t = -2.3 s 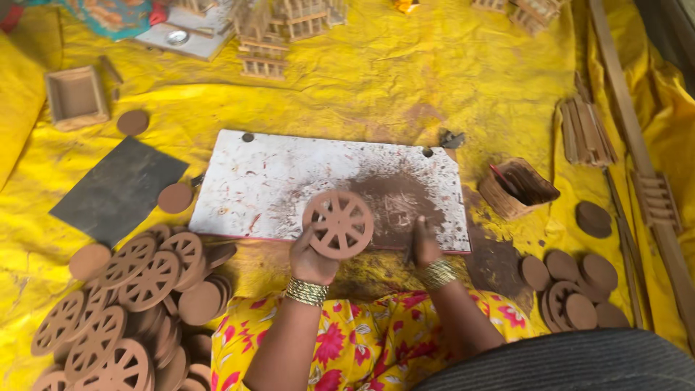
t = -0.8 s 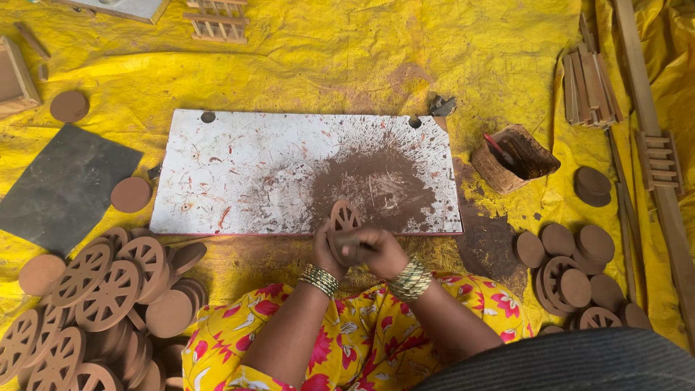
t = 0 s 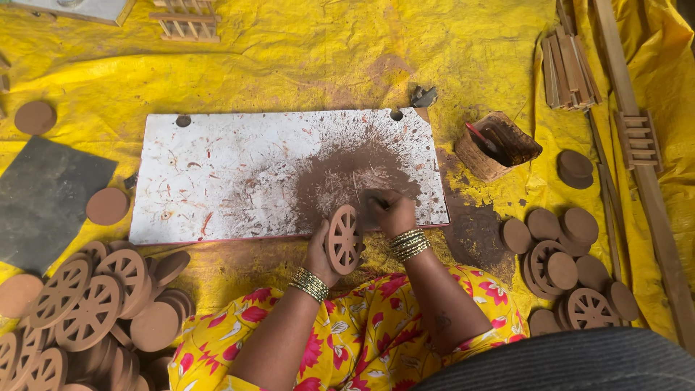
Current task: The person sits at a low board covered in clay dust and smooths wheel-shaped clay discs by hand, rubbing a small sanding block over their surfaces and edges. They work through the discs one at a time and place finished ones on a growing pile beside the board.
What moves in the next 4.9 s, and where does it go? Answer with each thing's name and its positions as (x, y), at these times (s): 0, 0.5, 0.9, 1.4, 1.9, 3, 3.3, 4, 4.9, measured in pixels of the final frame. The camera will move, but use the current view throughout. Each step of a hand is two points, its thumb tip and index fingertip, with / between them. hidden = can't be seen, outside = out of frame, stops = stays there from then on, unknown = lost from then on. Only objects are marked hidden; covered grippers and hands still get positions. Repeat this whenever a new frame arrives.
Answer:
spoked clay wheel: (344, 239) (341, 239) (332, 227) (332, 237) (327, 238) (324, 234) (308, 220) (312, 223) (321, 225)
small gray sandpaper piece: (369, 211) (369, 212) (338, 254) (346, 228) (337, 234) (310, 249) (302, 253) (310, 267) (324, 245)
left hand: (322, 220)/(345, 214) (320, 219)/(343, 218) (308, 217)/(335, 214) (307, 223)/(333, 216) (306, 226)/(329, 217) (309, 221)/(329, 217) (279, 211)/(302, 203) (285, 216)/(310, 206) (295, 219)/(320, 212)
right hand: (366, 209)/(362, 201) (363, 213)/(360, 206) (336, 253)/(331, 250) (341, 233)/(337, 201) (339, 237)/(337, 208) (332, 243)/(324, 217) (325, 271)/(303, 249) (325, 264)/(316, 257) (330, 246)/(321, 238)

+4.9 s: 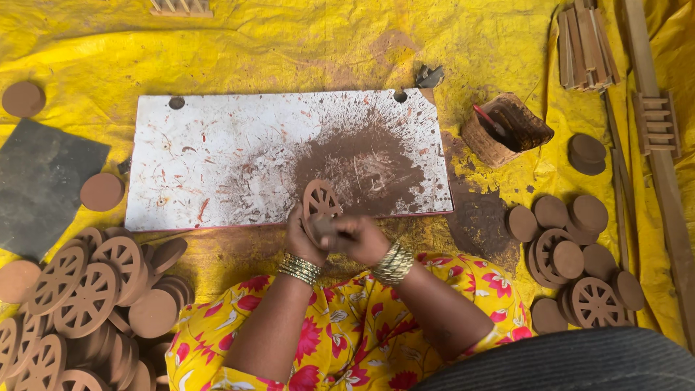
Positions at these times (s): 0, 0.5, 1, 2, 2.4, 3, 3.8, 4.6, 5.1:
small gray sandpaper piece: (325, 231) (320, 240) (325, 244) (328, 228) (320, 245) (357, 203) (322, 214) (352, 210) (337, 221)
left hand: (295, 204)/(321, 197) (301, 204)/(332, 204) (304, 208)/(328, 200) (304, 208)/(341, 204) (298, 209)/(324, 200) (288, 206)/(310, 193) (279, 204)/(303, 191) (290, 204)/(313, 194) (308, 201)/(327, 193)
right hand: (330, 233)/(322, 224) (334, 235)/(329, 230) (337, 234)/(329, 227) (339, 228)/(336, 224) (333, 242)/(330, 237) (352, 215)/(352, 213) (332, 222)/(322, 213) (341, 220)/(340, 200) (336, 224)/(333, 192)

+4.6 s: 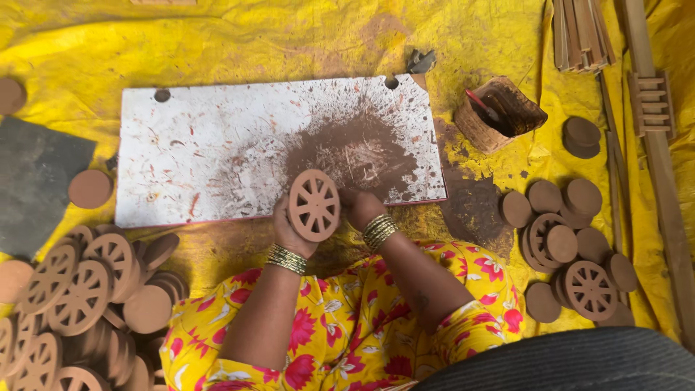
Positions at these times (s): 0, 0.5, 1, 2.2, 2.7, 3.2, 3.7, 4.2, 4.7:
spoked clay wheel: (314, 205) (319, 211) (309, 201) (323, 204) (324, 206) (323, 199) (311, 200) (324, 192) (339, 200)
small gray sandpaper piece: (346, 200) (332, 212) (297, 227) (340, 208) hidden hidden hidden hidden (356, 183)
left hand: (283, 196)/(307, 185) (301, 192)/(321, 184) (280, 190)/(298, 184) (302, 191)/(320, 182) (312, 193)/(329, 190) (299, 186)/(322, 181) (296, 184)/(311, 178) (306, 179)/(308, 175) (340, 204)/(340, 196)
right hand: (335, 210)/(334, 190) (330, 214)/(327, 183) (318, 255)/(298, 230) (332, 231)/(333, 205) (337, 227)/(329, 202) (330, 223)/(320, 208) (327, 230)/(310, 210) (345, 208)/(338, 177) (348, 198)/(356, 161)

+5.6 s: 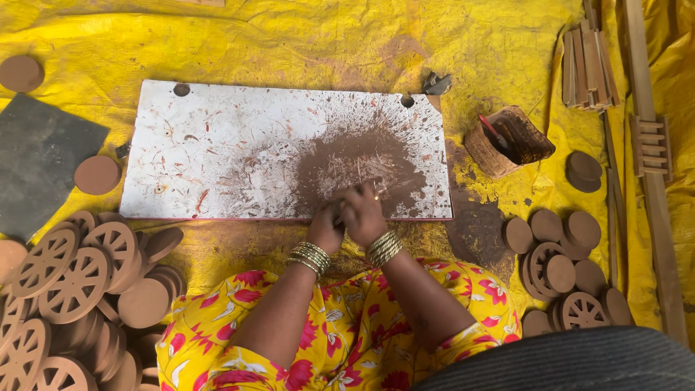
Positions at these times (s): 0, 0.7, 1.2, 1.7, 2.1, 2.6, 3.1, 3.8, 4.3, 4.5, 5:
spoked clay wheel: (340, 218) (349, 212) (337, 221) (339, 219) (341, 217) (352, 212) (339, 217) (331, 217) (336, 196) (283, 181) (77, 354)
small gray sandpaper piece: (341, 206) (354, 195) (339, 204) (345, 201) (351, 199) (356, 199) (362, 199) (357, 206) (360, 206) (357, 209) (353, 225)
left hand: (345, 215)/(347, 208) (349, 223)/(351, 207) (343, 227)/(345, 221) (347, 228)/(347, 216) (347, 221)/(349, 209) (356, 225)/(352, 206) (343, 204)/(342, 195) (314, 187)/(328, 191) (308, 172)/(321, 168) (240, 180)/(252, 167) (58, 386)/(51, 363)
right hand: (347, 200)/(340, 192) (352, 187)/(341, 186) (336, 198)/(333, 189) (334, 203)/(329, 195) (344, 191)/(340, 186) (351, 184)/(343, 181) (355, 188)/(368, 166) (349, 200)/(355, 194) (354, 202)/(351, 183) (352, 204)/(351, 197) (346, 220)/(350, 207)

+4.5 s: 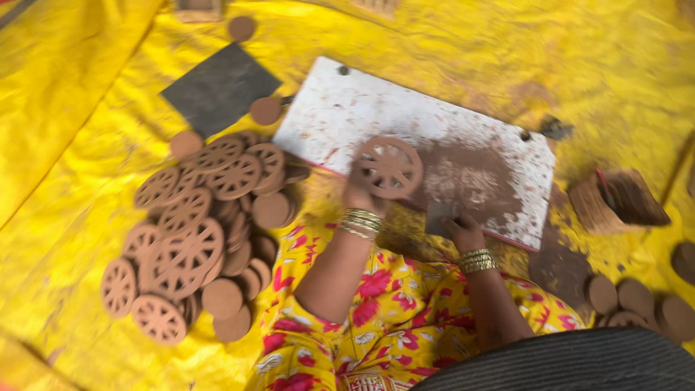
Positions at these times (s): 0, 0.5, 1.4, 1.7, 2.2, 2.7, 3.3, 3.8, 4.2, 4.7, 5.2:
spoked clay wheel: (389, 167) (186, 239) hidden hidden hidden hidden hidden hidden hidden hidden hidden
small gray sandpaper piece: (440, 218) (428, 233) (598, 346) (555, 390) outside outside (442, 239) (418, 226) (406, 228) (402, 241) (406, 240)
spoked clay wheel: outside outside outside outside outside (622, 366) (406, 216) (416, 211) (408, 204) (417, 206) (415, 207)
left hand: (356, 153)/(368, 148) (166, 256)/(168, 237) (337, 231)/(340, 232) (475, 302)/(481, 296) (541, 379)/(551, 378) (532, 356)/(544, 351) (381, 196)/(406, 194) (390, 196)/(414, 200) (386, 191)/(404, 189) (386, 194)/(410, 197) (394, 197)/(413, 200)
right hand: (437, 211)/(437, 206) (423, 226)/(431, 216) (602, 351)/(627, 340) (559, 369)/(567, 364) outside (583, 375)/(579, 374) (443, 237)/(449, 231) (421, 236)/(416, 221) (413, 235)/(409, 226) (411, 237)/(411, 226) (417, 233)/(416, 225)

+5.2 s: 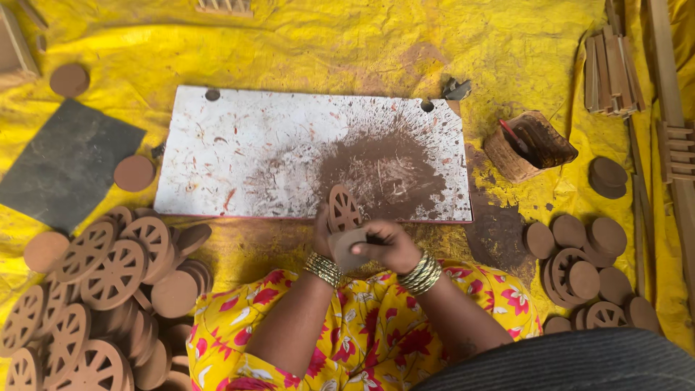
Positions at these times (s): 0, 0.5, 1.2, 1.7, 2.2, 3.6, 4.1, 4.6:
small gray sandpaper piece: (349, 249) (354, 242) (369, 214) (361, 222) (367, 218) (376, 221) hidden hidden
spoked clay wheel: (344, 215) (352, 218) (355, 227) (352, 225) (349, 224) (335, 218) (351, 230) (361, 202)
left hand: (325, 205)/(345, 201) (335, 208)/(359, 209) (327, 211)/(353, 206) (325, 210)/(353, 209) (319, 211)/(345, 206) (304, 211)/(326, 199) (327, 214)/(349, 204) (339, 214)/(346, 201)
right hand: (357, 237)/(354, 229) (362, 236)/(358, 229) (367, 219)/(366, 211) (361, 229)/(359, 225) (367, 225)/(363, 217) (371, 221)/(373, 218) (359, 238)/(353, 202) (334, 240)/(337, 202)

